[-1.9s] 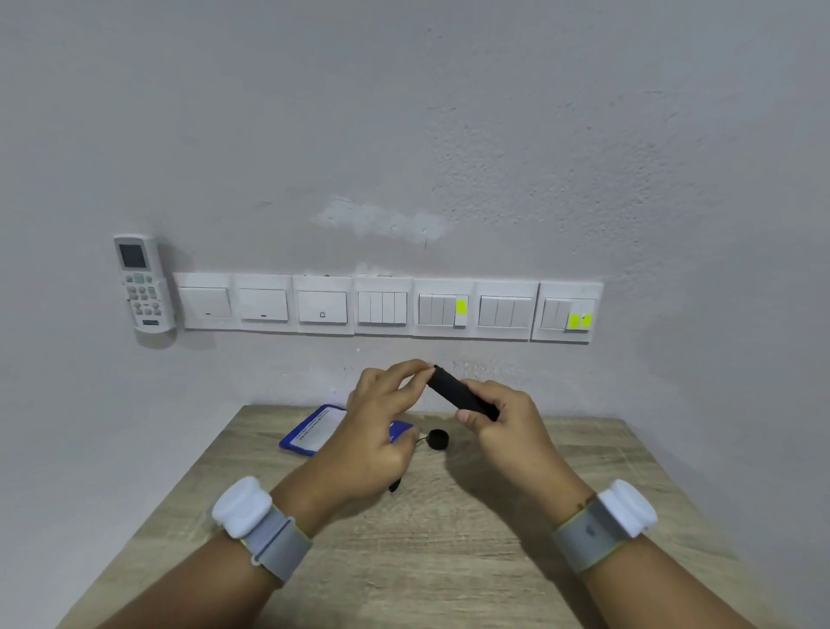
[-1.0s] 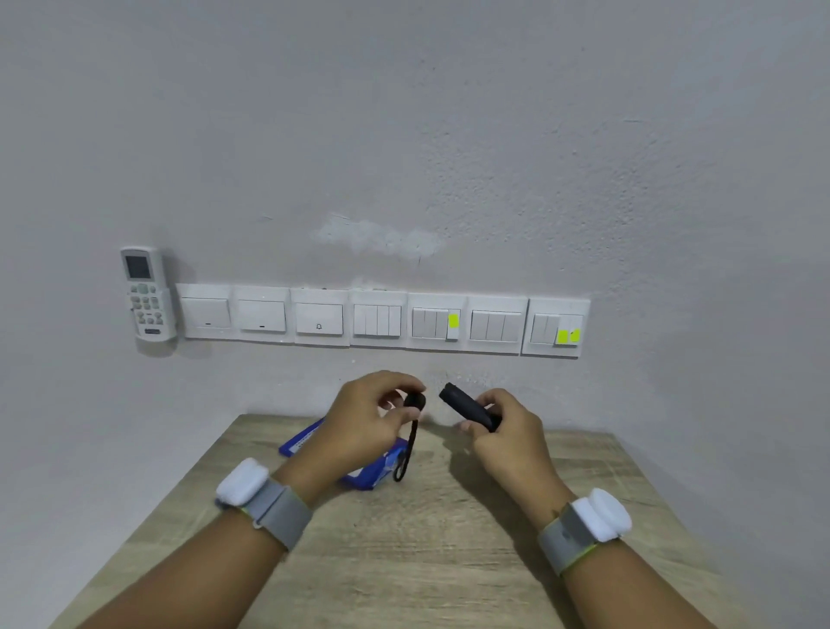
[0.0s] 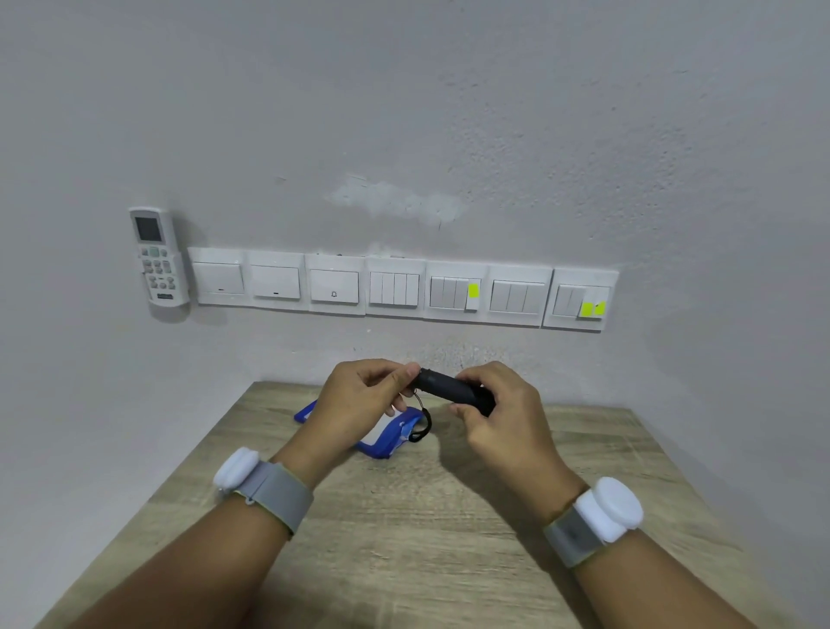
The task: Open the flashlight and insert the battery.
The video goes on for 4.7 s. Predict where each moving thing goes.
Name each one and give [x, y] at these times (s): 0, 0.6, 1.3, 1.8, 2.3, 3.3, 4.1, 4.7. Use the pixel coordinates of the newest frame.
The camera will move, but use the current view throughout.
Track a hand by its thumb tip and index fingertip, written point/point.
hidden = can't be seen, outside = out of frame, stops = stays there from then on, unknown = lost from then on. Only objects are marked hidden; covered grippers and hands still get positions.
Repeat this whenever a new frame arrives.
black flashlight: [458, 390] [443, 405] [450, 397] [454, 388] [448, 395] [438, 406] [440, 398] [435, 407]
black flashlight tail cap with strap: [416, 377] [409, 356] [410, 368] [402, 359] [405, 370] [402, 383] [403, 374] hidden
left hand: [412, 363]/[417, 377] [404, 365]/[416, 346] [410, 373]/[415, 354] [386, 363]/[404, 357] [391, 365]/[409, 363] [403, 403]/[415, 382] [403, 356]/[413, 351] [415, 359]/[407, 396]
right hand: [453, 405]/[457, 385] [435, 409]/[432, 396] [441, 409]/[437, 387] [446, 400]/[447, 381] [440, 409]/[438, 387] [433, 407]/[422, 398] [430, 407]/[422, 391] [432, 404]/[418, 402]

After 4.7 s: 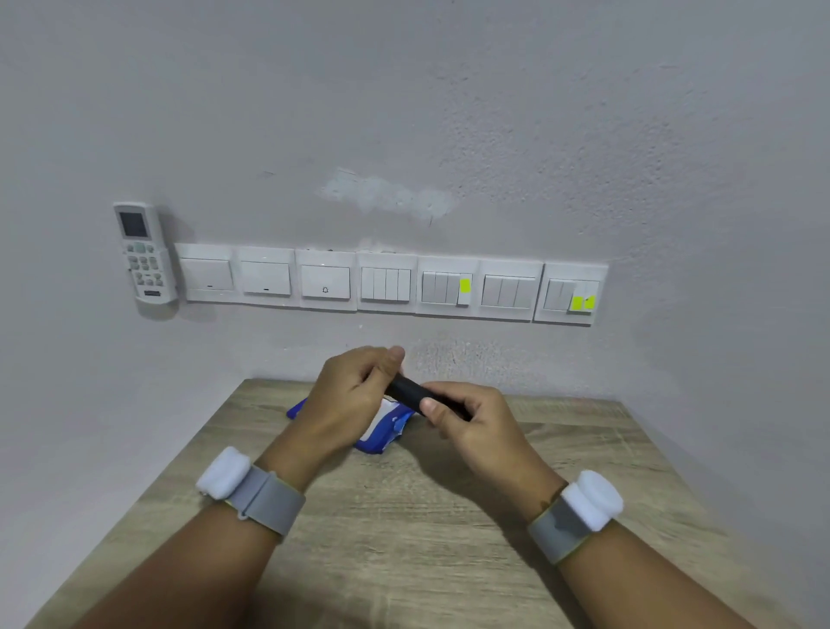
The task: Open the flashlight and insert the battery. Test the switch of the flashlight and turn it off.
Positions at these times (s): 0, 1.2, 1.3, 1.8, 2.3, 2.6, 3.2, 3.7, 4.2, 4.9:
black flashlight: [428, 401] [428, 385] [433, 384] [515, 383] [531, 392] [526, 399] [538, 400] [517, 404] [504, 408] [495, 413]
left hand: [408, 353]/[400, 390] [391, 357]/[376, 407] [408, 366]/[386, 413] [383, 368]/[393, 372] [366, 364]/[382, 362] [367, 363]/[382, 363] [371, 367]/[385, 368] [371, 375]/[389, 379] stops
right hand: [425, 398]/[411, 396] [443, 369]/[438, 379] [446, 367]/[439, 369] [520, 366]/[532, 326] [538, 386]/[558, 339] [531, 389]/[544, 356] [546, 379]/[559, 372] [514, 388]/[521, 375] [502, 393]/[508, 377] [490, 395]/[494, 376]

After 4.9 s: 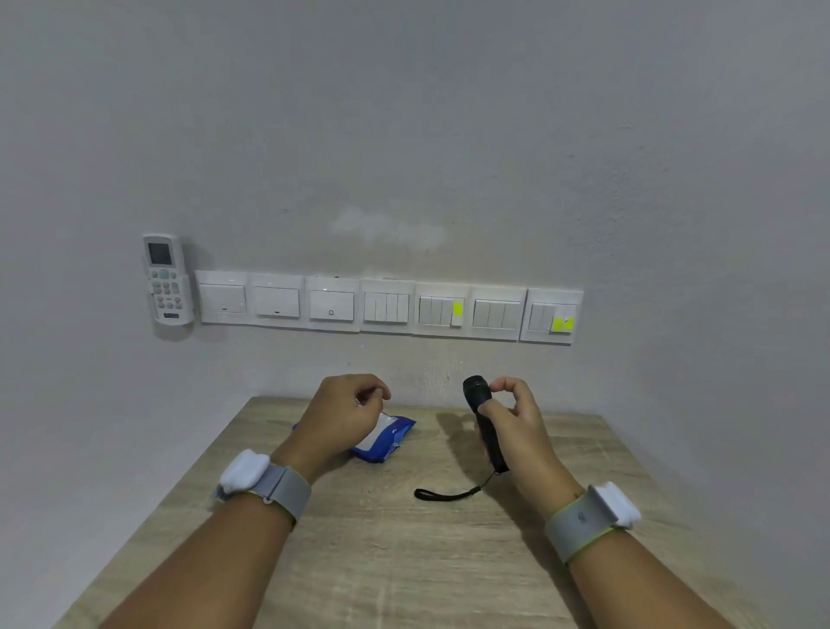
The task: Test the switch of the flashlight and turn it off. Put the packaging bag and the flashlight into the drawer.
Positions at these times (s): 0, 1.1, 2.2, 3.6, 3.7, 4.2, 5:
black flashlight: [486, 423] [464, 439] [498, 419] [486, 382] [486, 382] [486, 372] [486, 372]
left hand: [375, 392]/[392, 398] [389, 416]/[359, 428] [391, 411]/[361, 434] [378, 403]/[391, 401] [376, 403]/[391, 405] [369, 433]/[392, 401] [384, 415]/[381, 394]
right hand: [481, 406]/[485, 390] [460, 426]/[454, 403] [495, 398]/[502, 386] [490, 396]/[495, 375] [490, 398]/[496, 377] [428, 419]/[431, 421] [425, 433]/[420, 422]

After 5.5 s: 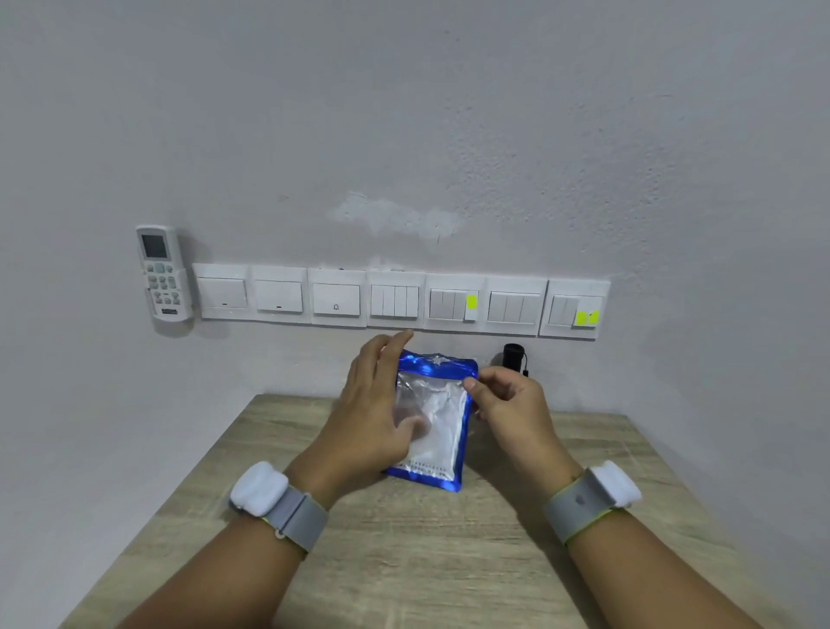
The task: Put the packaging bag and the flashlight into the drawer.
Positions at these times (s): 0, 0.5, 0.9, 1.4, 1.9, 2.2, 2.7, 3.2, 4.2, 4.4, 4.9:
blue and silver packaging bag: [428, 421] [417, 461] [420, 465] [403, 481] [406, 477] [420, 480] [432, 468] [431, 461] [411, 475] [416, 482] [416, 482]
left hand: [426, 420]/[414, 338] [421, 409]/[423, 391] [423, 410]/[428, 399] [412, 411]/[417, 418] [409, 413]/[400, 425] [415, 417]/[400, 423] [416, 413]/[401, 423] [404, 407]/[386, 421] [391, 434]/[382, 428] [395, 417]/[374, 408] outside
right hand: [465, 381]/[461, 383] [445, 400]/[435, 398] [442, 399]/[436, 403] [427, 413]/[429, 422] [430, 412]/[425, 414] [433, 413]/[430, 423] [447, 402]/[455, 419] [452, 400]/[459, 415] [444, 425]/[455, 430] [465, 431]/[477, 441] outside/[482, 558]

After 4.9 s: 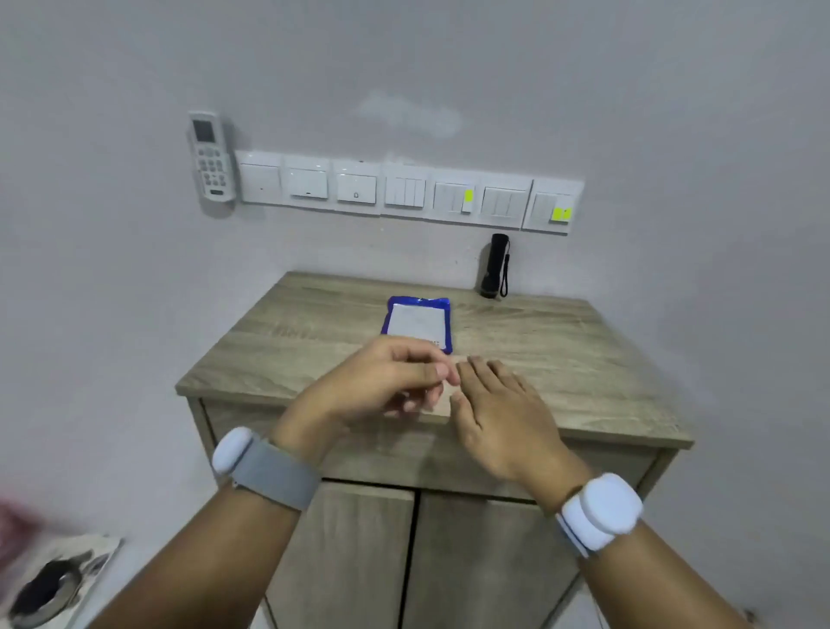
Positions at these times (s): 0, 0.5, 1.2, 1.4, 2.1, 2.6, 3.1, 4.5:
blue and silver packaging bag: [418, 324] [418, 324] [418, 324] [418, 324] [418, 324] [418, 324] [417, 321] [330, 486]
wooden drawer: [428, 454] [428, 454] [427, 508] [423, 565] outside stops
left hand: [447, 387]/[453, 399] [378, 456]/[396, 486] [357, 518]/[379, 531] [348, 586]/[377, 590] outside [468, 335]/[444, 334] [460, 350]/[439, 321] [347, 545]/[354, 464]

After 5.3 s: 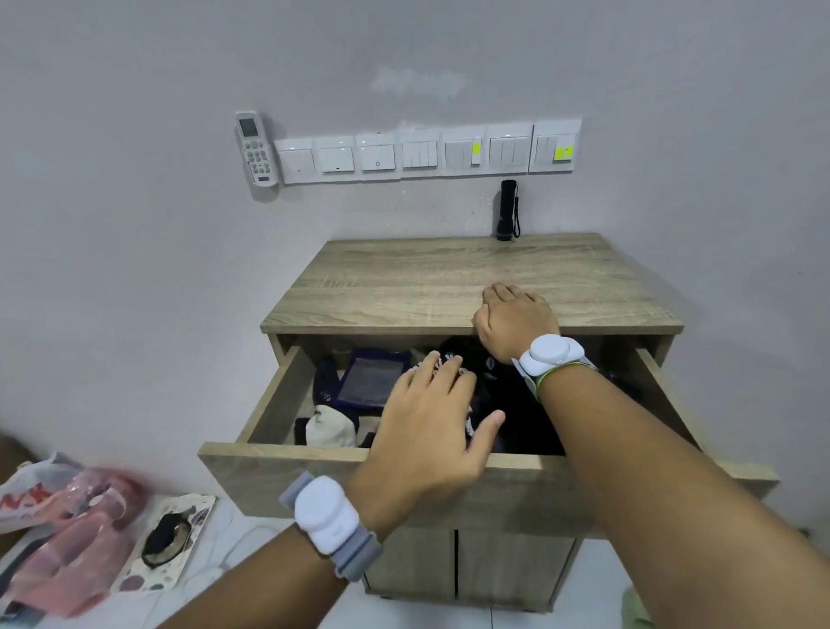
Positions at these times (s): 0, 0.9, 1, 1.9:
wooden drawer: [486, 495] [461, 389] [462, 381] [464, 364]
left hand: [493, 414]/[470, 384] [487, 338]/[463, 325] [482, 334]/[461, 325] [457, 363]/[466, 334]
right hand: [487, 310]/[492, 294] [478, 293]/[480, 293] [477, 292]/[479, 291] [475, 306]/[472, 309]

